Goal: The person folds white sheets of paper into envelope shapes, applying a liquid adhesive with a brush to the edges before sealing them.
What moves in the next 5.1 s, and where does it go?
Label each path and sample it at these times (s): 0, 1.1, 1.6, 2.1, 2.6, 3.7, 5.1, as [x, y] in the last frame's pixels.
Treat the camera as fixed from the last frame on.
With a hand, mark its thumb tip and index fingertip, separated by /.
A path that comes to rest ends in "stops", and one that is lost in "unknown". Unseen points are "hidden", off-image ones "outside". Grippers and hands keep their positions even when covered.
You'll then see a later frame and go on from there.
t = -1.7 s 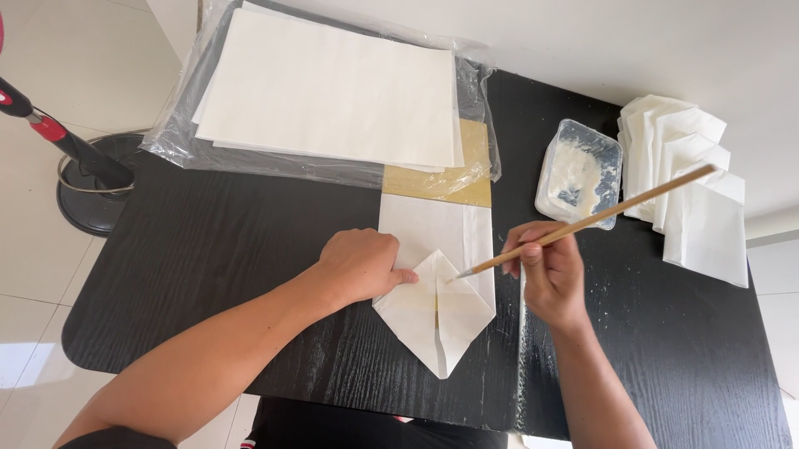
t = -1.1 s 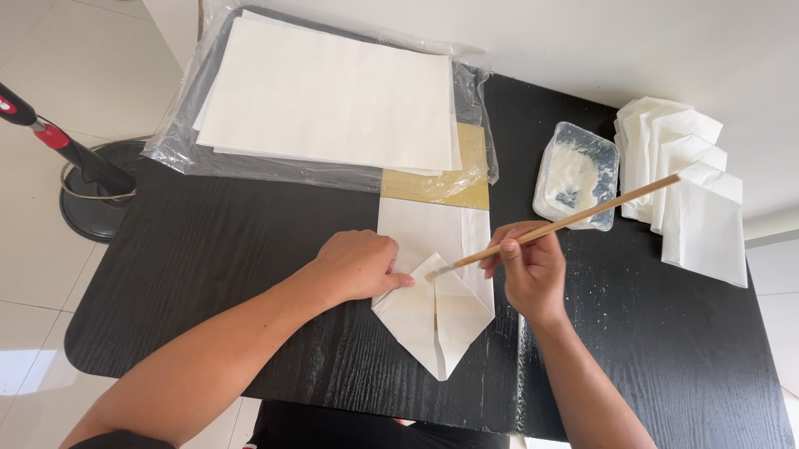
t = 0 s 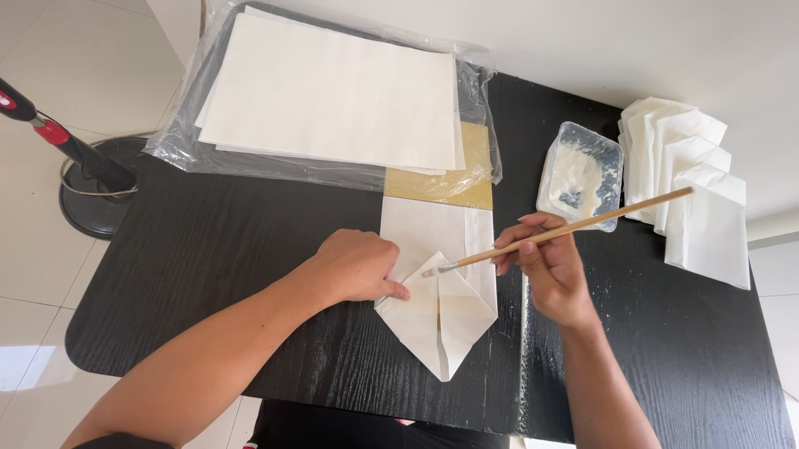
long wooden glue brush: [558, 232] [585, 233] [596, 233] [594, 229] [591, 229] [615, 226] [698, 226]
right hand: [526, 243]/[522, 224] [536, 240]/[531, 231] [542, 239]/[535, 229] [543, 238]/[535, 229] [535, 242]/[525, 233] [553, 239]/[544, 229] [635, 196]/[636, 194]

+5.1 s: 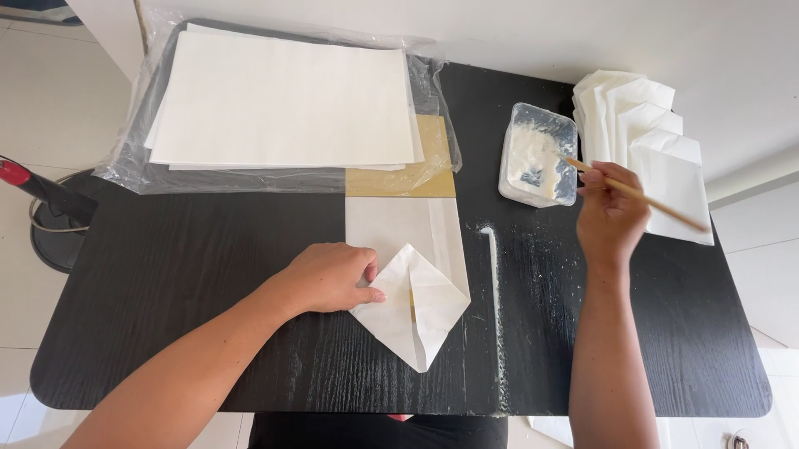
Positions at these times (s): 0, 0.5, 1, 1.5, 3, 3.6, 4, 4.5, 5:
long wooden glue brush: [627, 191] [572, 203] [569, 209] stops
partly folded white paper envelope: [408, 274] [409, 276] [409, 274] [408, 273] [405, 277] [407, 275] [408, 264] [404, 258] [406, 258]
left hand: [375, 297]/[364, 283] [376, 282]/[370, 280] [389, 295]/[373, 277] [389, 294]/[374, 278] [388, 313]/[399, 314] [396, 359]/[404, 310] [394, 337]/[398, 306] [399, 332]/[402, 285] [405, 307]/[398, 268]
right hand: [593, 169]/[595, 167] [555, 202]/[558, 179] [620, 226]/[602, 166] [664, 213]/[671, 167] [436, 304]/[420, 301] [460, 305]/[437, 272] [427, 367]/[429, 274] [421, 333]/[417, 275] [409, 299]/[411, 268]

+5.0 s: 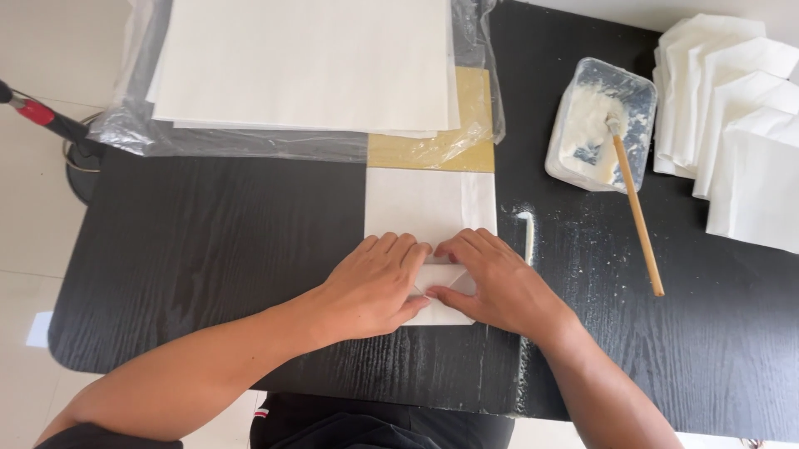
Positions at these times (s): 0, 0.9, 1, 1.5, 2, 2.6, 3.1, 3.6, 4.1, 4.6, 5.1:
long wooden glue brush: [634, 205] [650, 204] [667, 191] [743, 186] outside [714, 303] [627, 357] [629, 415] [697, 440] [625, 414] [627, 413]
partly folded white paper envelope: [431, 244] [427, 226] [428, 224] [433, 223] [438, 227] [448, 229] [446, 232] [446, 238] [448, 233] [448, 240] [447, 243]
left hand: [425, 300]/[421, 254] [422, 266]/[418, 221] [425, 265]/[425, 220] [427, 314]/[438, 262] [430, 325]/[435, 276] [432, 323]/[417, 295] [436, 325]/[423, 287] [443, 336]/[422, 288] [438, 338]/[422, 289] [436, 338]/[427, 282] [434, 355]/[434, 280]
right hand: [431, 292]/[435, 256] [617, 216]/[639, 182] [633, 185]/[639, 171] [706, 171]/[682, 168] outside/[790, 184] [675, 287]/[647, 278] [558, 330]/[543, 328] [558, 361]/[549, 344] [656, 391]/[615, 366] [561, 370]/[544, 357] [573, 368]/[551, 349]

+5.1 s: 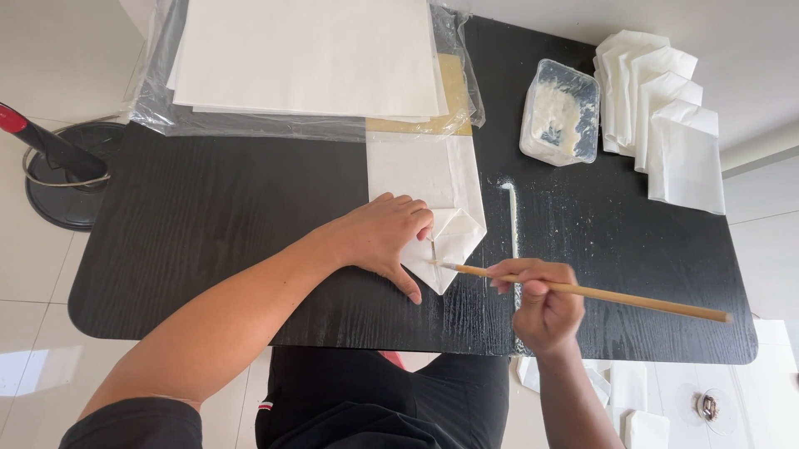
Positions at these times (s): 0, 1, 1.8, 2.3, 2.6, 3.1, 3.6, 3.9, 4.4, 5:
long wooden glue brush: [578, 289] [597, 279] [591, 237] [596, 321] [569, 327] [558, 331] [574, 314] [595, 307] [597, 282] [576, 265]
left hand: [421, 306]/[416, 244] [423, 222]/[423, 223] [422, 227]/[425, 221] [422, 225]/[428, 219] [420, 226]/[429, 220] [420, 226]/[429, 221] [418, 221]/[412, 217] [408, 238]/[392, 219] [404, 246]/[391, 224] [401, 249]/[394, 223]
right hand: [537, 285]/[519, 280] [563, 285]/[536, 284] [542, 235]/[545, 238] [529, 284]/[528, 276] [502, 311]/[500, 303] [492, 308]/[492, 303] [507, 302]/[502, 296] [529, 293]/[523, 286] [536, 274]/[523, 273] [520, 263]/[507, 260]

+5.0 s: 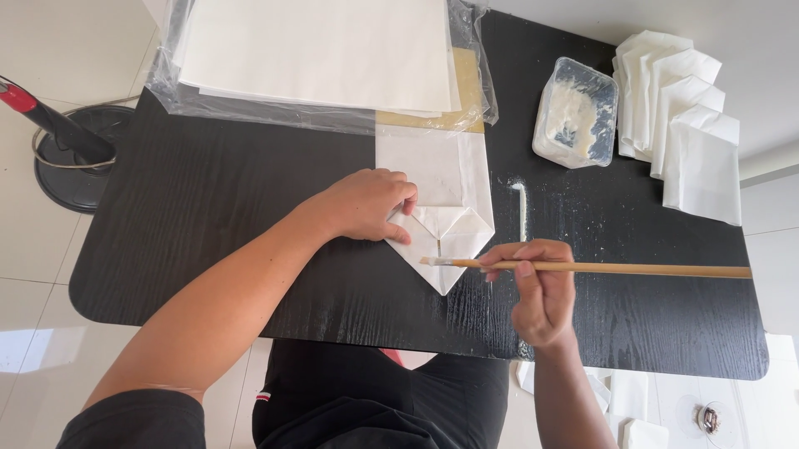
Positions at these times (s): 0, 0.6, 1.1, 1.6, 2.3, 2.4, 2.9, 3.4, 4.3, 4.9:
long wooden glue brush: [587, 267] [582, 267] [597, 259] [589, 256] [594, 247] [610, 249] [589, 247] [596, 246] [624, 255] [598, 309]
right hand: [529, 263]/[516, 259] [525, 262]/[512, 258] [542, 268]/[527, 264] [532, 262]/[518, 260] [536, 257]/[523, 257] [549, 258]/[534, 255] [531, 257]/[519, 253] [537, 255]/[526, 252] [562, 255]/[550, 253] [520, 299]/[514, 292]

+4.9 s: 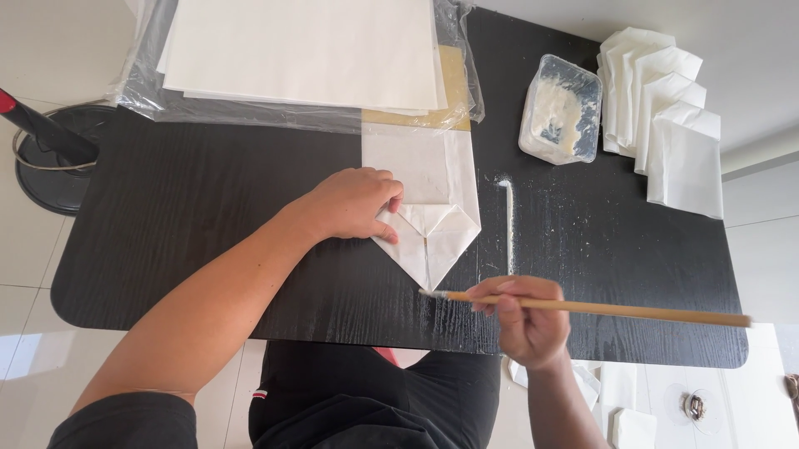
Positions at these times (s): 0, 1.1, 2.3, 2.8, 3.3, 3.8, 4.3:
long wooden glue brush: [584, 307] [580, 263] [560, 267] [570, 291] [594, 274] [547, 248] [602, 254]
right hand: [507, 298]/[501, 291] [521, 269]/[504, 264] [505, 269]/[489, 266] [505, 272]/[496, 269] [535, 269]/[517, 263] [506, 250]/[497, 246] [555, 254]/[548, 250]

